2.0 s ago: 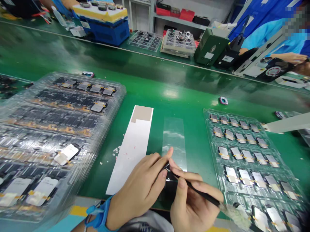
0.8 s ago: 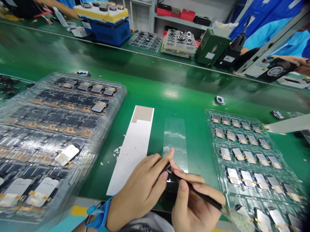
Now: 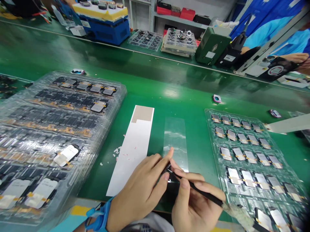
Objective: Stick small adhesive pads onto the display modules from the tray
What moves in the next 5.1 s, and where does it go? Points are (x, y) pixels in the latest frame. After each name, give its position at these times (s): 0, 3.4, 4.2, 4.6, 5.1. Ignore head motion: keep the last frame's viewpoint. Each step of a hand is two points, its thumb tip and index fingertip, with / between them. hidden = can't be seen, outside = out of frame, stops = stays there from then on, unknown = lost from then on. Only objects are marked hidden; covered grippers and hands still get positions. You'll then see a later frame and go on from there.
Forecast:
black tweezers: (202, 193) (192, 195) (223, 186) (204, 174) (202, 170)
display module with flex cable: (167, 168) (48, 146) stops
display module with flex cable: (98, 106) (76, 106) (157, 183) (165, 186) (168, 182)
left hand: (166, 173)/(174, 148) (88, 107)/(97, 101) (159, 181)/(150, 187) (171, 186)/(165, 191) (173, 184)/(176, 180)
right hand: (184, 179)/(198, 186) (181, 182)/(193, 189) (204, 178)/(215, 180) (190, 173)/(195, 171) (188, 168)/(192, 167)

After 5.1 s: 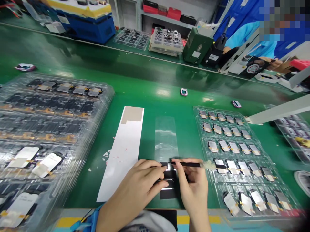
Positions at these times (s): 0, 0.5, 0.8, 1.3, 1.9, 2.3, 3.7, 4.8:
black tweezers: (191, 164) (192, 165) (202, 171) (191, 164) (203, 169) (201, 179) (188, 183) (187, 187)
display module with flex cable: (160, 180) (162, 180) (161, 173) (163, 178) (162, 175) (159, 173) (156, 166) (157, 166)
left hand: (165, 180)/(167, 177) (165, 180)/(168, 174) (162, 176)/(161, 179) (164, 180)/(168, 176) (162, 177)/(164, 180) (159, 173)/(155, 179) (156, 170)/(164, 146) (156, 170)/(165, 147)
right hand: (178, 164)/(182, 162) (180, 164)/(185, 162) (186, 166)/(193, 165) (179, 164)/(184, 162) (190, 164)/(197, 165) (188, 175)/(196, 176) (174, 173)/(185, 178) (171, 174)/(182, 180)

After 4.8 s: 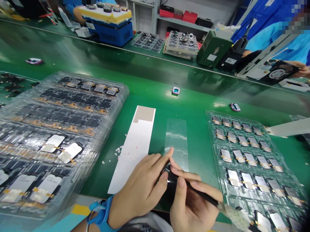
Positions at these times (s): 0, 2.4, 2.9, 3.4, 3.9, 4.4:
black tweezers: (200, 193) hidden hidden (196, 184) (203, 170) (201, 171)
display module with flex cable: (166, 168) hidden (28, 145) stops
display module with flex cable: (73, 83) hidden (70, 82) (60, 116) (163, 190) (170, 181)
left hand: (166, 171)/(176, 149) (12, 132)/(37, 115) (78, 80)/(75, 77) (75, 121)/(52, 126) (166, 189)/(170, 190) (166, 181)/(172, 182)

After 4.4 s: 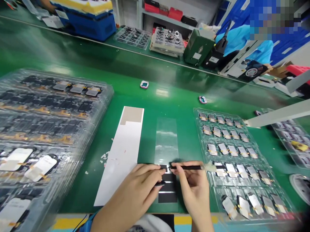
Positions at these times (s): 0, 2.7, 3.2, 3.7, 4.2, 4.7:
black tweezers: (190, 168) hidden hidden (195, 202) (180, 197) (178, 188)
display module with flex cable: (160, 182) hidden hidden outside stops
display module with flex cable: (62, 86) (62, 86) (44, 73) (131, 188) (145, 168) (146, 167)
left hand: (157, 183)/(164, 182) (49, 79)/(45, 82) (57, 76)/(55, 74) (129, 193)/(130, 195) (147, 167)/(158, 153) (147, 170)/(154, 146)

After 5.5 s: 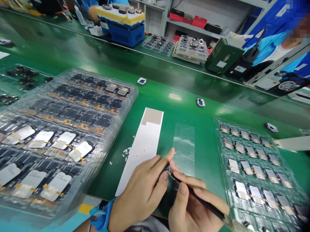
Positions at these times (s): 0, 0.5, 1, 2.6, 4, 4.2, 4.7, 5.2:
black tweezers: (203, 202) (202, 201) (203, 201) hidden (202, 200) (219, 198) (209, 185) (209, 185)
display module with flex cable: (167, 169) (166, 170) (166, 171) outside outside hidden hidden hidden
display module with flex cable: (111, 88) (111, 88) (111, 88) (111, 88) (107, 82) (118, 113) (176, 197) (178, 196)
left hand: (166, 170)/(176, 149) (166, 173)/(175, 149) (166, 171)/(177, 149) outside/(24, 133) (118, 79)/(117, 77) (124, 118)/(121, 118) (174, 196)/(175, 200) (172, 193)/(176, 196)

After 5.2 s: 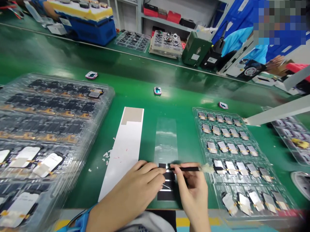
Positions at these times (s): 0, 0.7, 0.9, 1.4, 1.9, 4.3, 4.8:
black tweezers: (189, 169) (198, 178) (196, 183) (189, 186) (188, 183) hidden hidden
display module with flex cable: (164, 186) (158, 171) (154, 170) (156, 165) (156, 165) (75, 129) (74, 132)
left hand: (158, 184)/(162, 186) (154, 172)/(155, 179) (155, 171)/(160, 171) (156, 170)/(164, 150) (155, 169)/(163, 148) (68, 124)/(73, 124) (99, 90)/(90, 95)
right hand: (177, 169)/(181, 166) (187, 172)/(193, 175) (182, 174)/(189, 179) (172, 174)/(183, 180) (170, 173)/(181, 177) unknown

